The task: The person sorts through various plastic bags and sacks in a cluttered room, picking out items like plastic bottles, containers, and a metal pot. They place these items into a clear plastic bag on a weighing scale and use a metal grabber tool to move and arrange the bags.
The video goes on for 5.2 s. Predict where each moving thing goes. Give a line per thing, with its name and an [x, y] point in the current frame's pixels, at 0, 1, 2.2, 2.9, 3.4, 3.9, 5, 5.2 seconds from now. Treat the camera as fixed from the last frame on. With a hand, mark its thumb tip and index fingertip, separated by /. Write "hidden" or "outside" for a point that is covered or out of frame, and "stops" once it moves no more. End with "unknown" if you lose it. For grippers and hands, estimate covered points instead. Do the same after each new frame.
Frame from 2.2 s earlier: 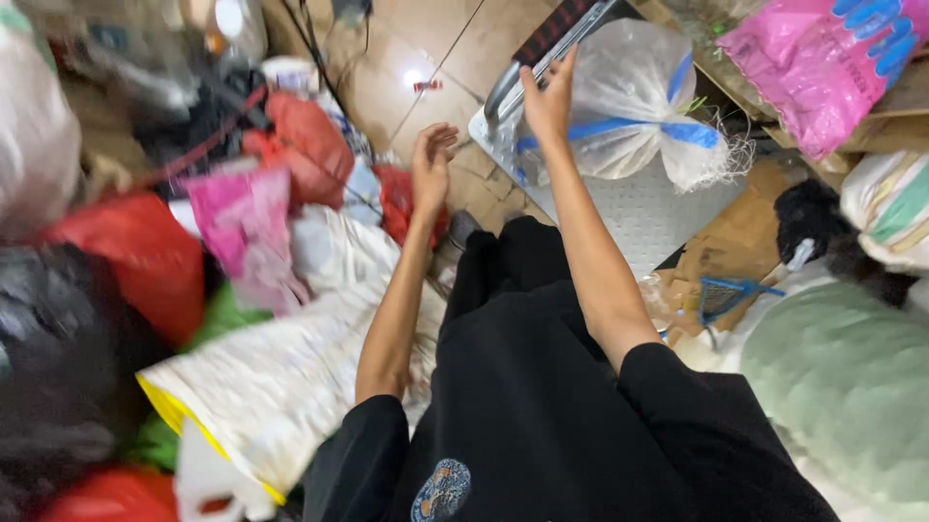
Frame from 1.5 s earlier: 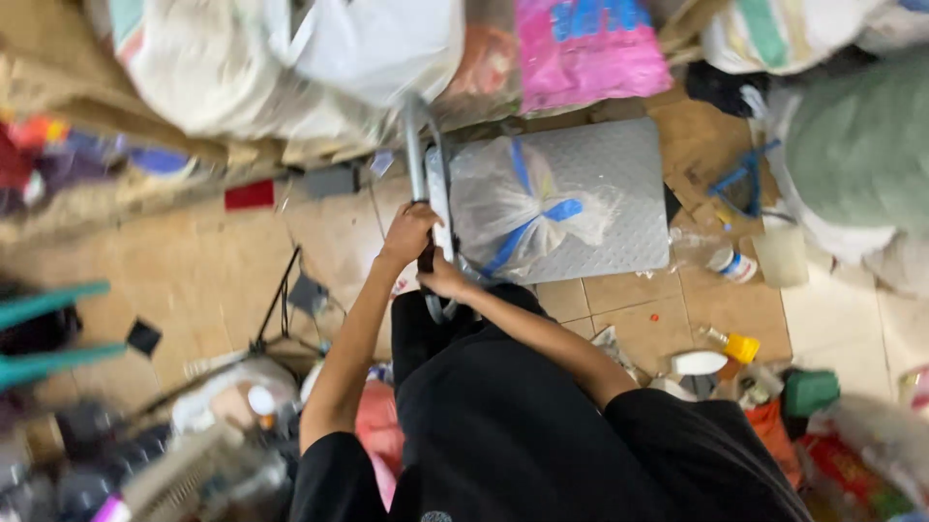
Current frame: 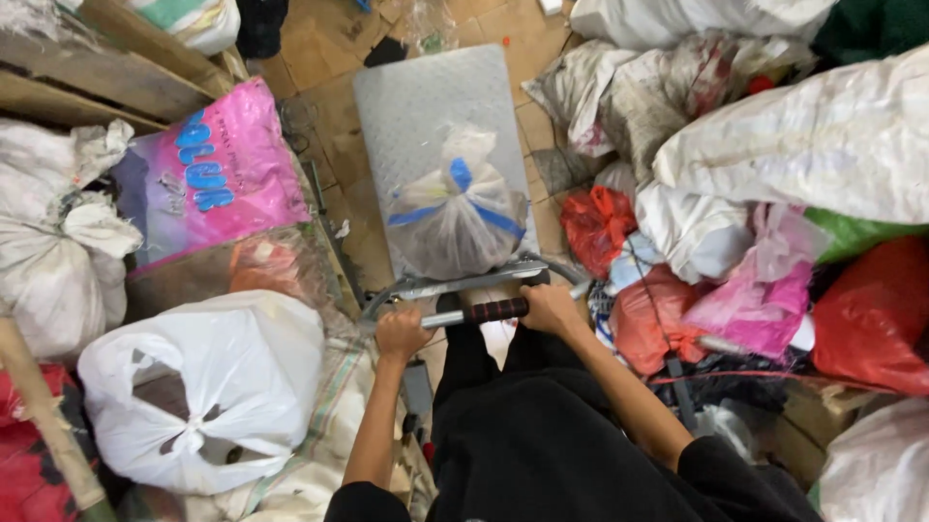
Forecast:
grey metal platform trolley: [443, 174] [472, 120] outside outside outside outside outside outside
tied clear bag with blue stripe: [456, 215] [473, 163] outside outside outside outside outside outside
left hand: [440, 323]/[415, 324] [435, 242]/[421, 241] outside outside outside outside outside outside
right hand: [517, 317]/[528, 302] [525, 244]/[535, 237] outside outside outside outside outside outside

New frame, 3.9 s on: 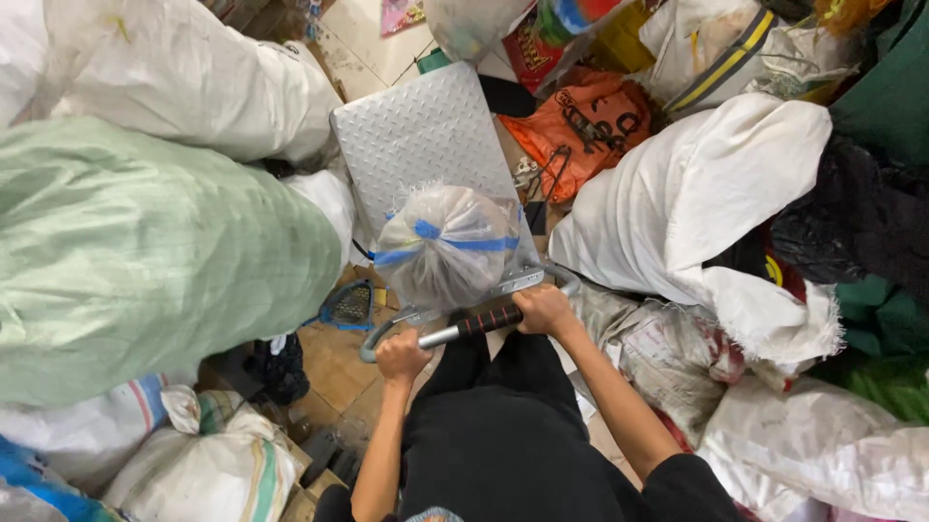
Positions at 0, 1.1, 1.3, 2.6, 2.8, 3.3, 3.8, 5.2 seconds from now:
grey metal platform trolley: [436, 196] [417, 202] [417, 188] [423, 71] stops
tied clear bag with blue stripe: [446, 246] [397, 263] [396, 265] [372, 316] stops
white sack of plastic bottles: [472, 22] [472, 22] [472, 22] outside outside outside outside [386, 199]
left hand: [425, 336]/[413, 343] [380, 330]/[371, 336] [371, 338]/[365, 344] outside outside outside outside [333, 213]/[334, 218]
right hand: [522, 317]/[523, 305] [439, 379]/[433, 348] [477, 303]/[472, 290] outside outside outside outside [419, 151]/[420, 151]

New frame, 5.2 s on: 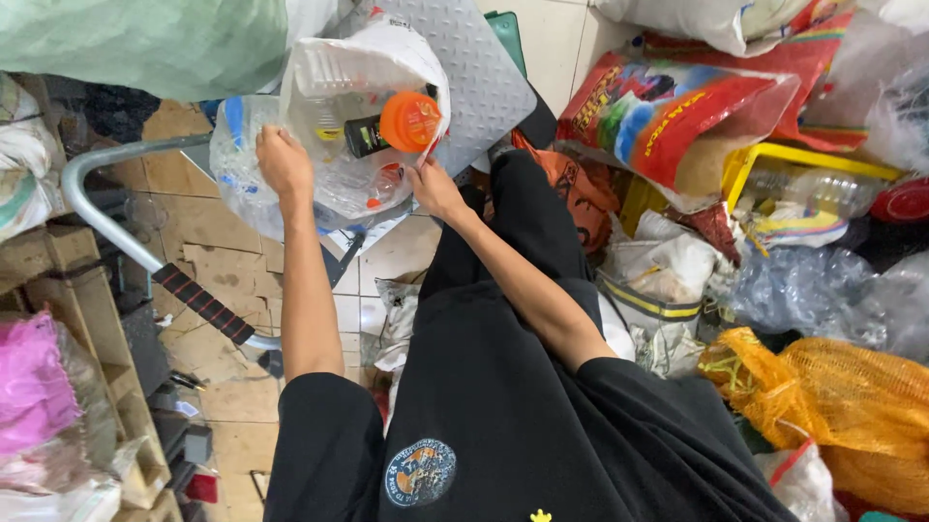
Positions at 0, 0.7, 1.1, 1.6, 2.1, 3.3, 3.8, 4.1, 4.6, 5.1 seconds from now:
red printed rice sack: [675, 116] [675, 116] [675, 116] [681, 140] [619, 149] [455, 45] [455, 69] [455, 69] [467, 77] [476, 72]
left hand: [283, 131]/[281, 133] [292, 141]/[272, 125] [590, 107]/[597, 79] [770, 127]/[759, 96] [668, 106]/[656, 107] [421, 5]/[408, 20] [387, 17]/[370, 23] [382, 18]/[369, 26] [421, 22]/[397, 6] [497, 132]/[471, 152]
right hand: [407, 168]/[411, 163] [413, 180]/[427, 182] [647, 147]/[645, 155] [682, 218]/[667, 219] [666, 191]/[652, 203] [567, 106]/[560, 100] [513, 108]/[511, 110] [511, 101]/[514, 105] [505, 127]/[511, 126] [534, 154]/[541, 153]

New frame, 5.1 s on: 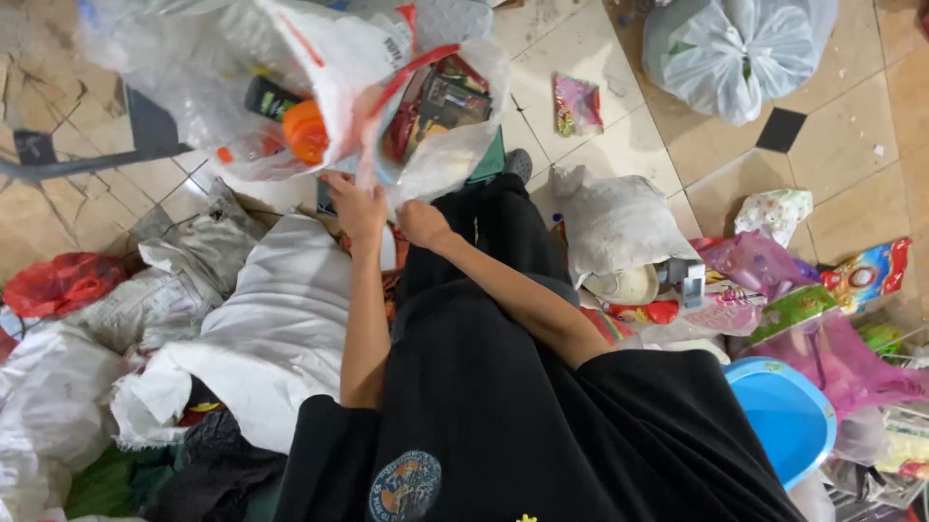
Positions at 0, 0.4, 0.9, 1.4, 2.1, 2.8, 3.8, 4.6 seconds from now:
red printed rice sack: [433, 119] [428, 120] [423, 103] [422, 94] [412, 74] [394, 104] [393, 51] [391, 82]
left hand: [378, 181]/[348, 174] [352, 166]/[352, 171] [370, 164]/[371, 161] [437, 132]/[417, 168] [397, 152]/[393, 153] [344, 180]/[350, 184] [339, 126]/[342, 126] [400, 188]/[396, 199]
right hand: [399, 219]/[406, 223] [449, 154]/[460, 132] [451, 22]/[460, 24] [449, 11]/[466, 18] outside/[446, 11] outside outside [429, 62]/[451, 7]

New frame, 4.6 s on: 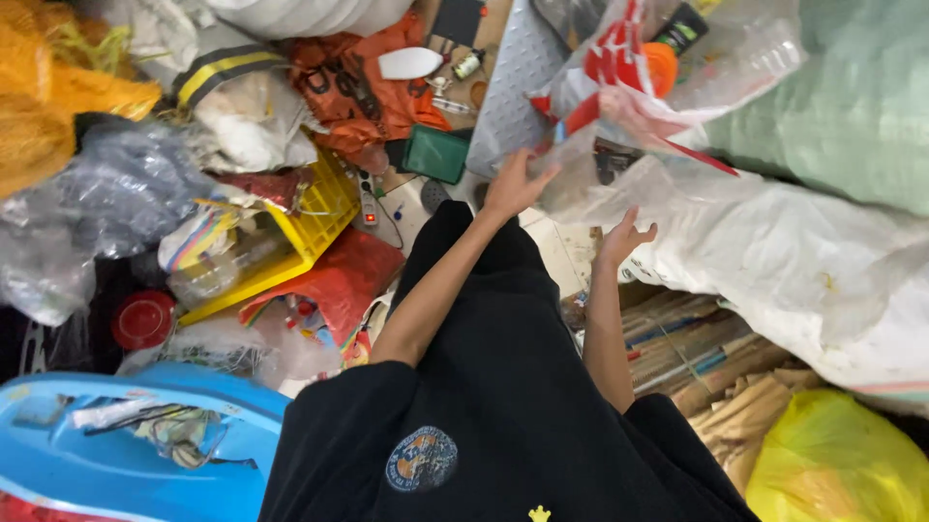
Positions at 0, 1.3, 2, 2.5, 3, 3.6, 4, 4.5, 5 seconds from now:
grey metal platform trolley: [544, 80] [544, 80] [544, 80] [544, 80] outside outside [661, 50] [673, 72] [626, 103]
tied clear bag with blue stripe: hidden outside outside outside outside outside [620, 51] [631, 63] [630, 65]
white sack of plastic bottles: [675, 65] [675, 65] [675, 65] [675, 65] [638, 74] [603, 135] [573, 194] [554, 218] [551, 221]
red printed rice sack: [624, 167] [614, 172] [614, 172] [614, 172] [615, 179] [598, 230] [579, 280] [578, 306] [495, 318]
left hand: [559, 173]/[536, 158] outside outside outside outside outside outside outside outside
right hand: [637, 207]/[659, 224] [584, 84]/[577, 84] outside outside outside outside outside outside outside

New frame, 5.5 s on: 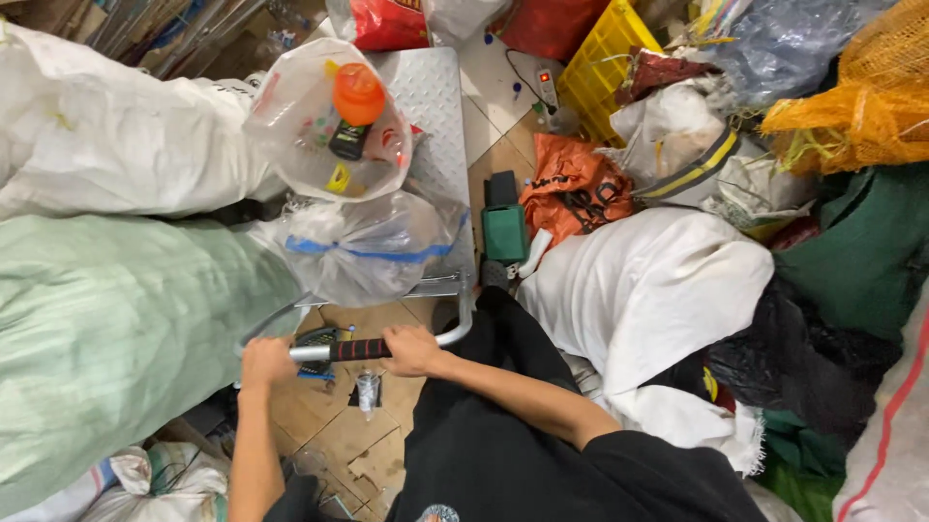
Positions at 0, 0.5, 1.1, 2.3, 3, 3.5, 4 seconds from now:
grey metal platform trolley: [399, 181] [379, 152] stops
tied clear bag with blue stripe: [370, 246] [392, 236] hidden hidden hidden hidden hidden
white sack of plastic bottles: [334, 123] [354, 142] stops
white sack with bowl and containers: [464, 15] [464, 15] [464, 15] outside outside outside outside
left hand: [292, 357]/[291, 350] [400, 225]/[388, 208] outside outside outside outside outside
right hand: [382, 362]/[392, 339] [482, 177]/[500, 143] outside [542, 11]/[537, 26] outside outside outside

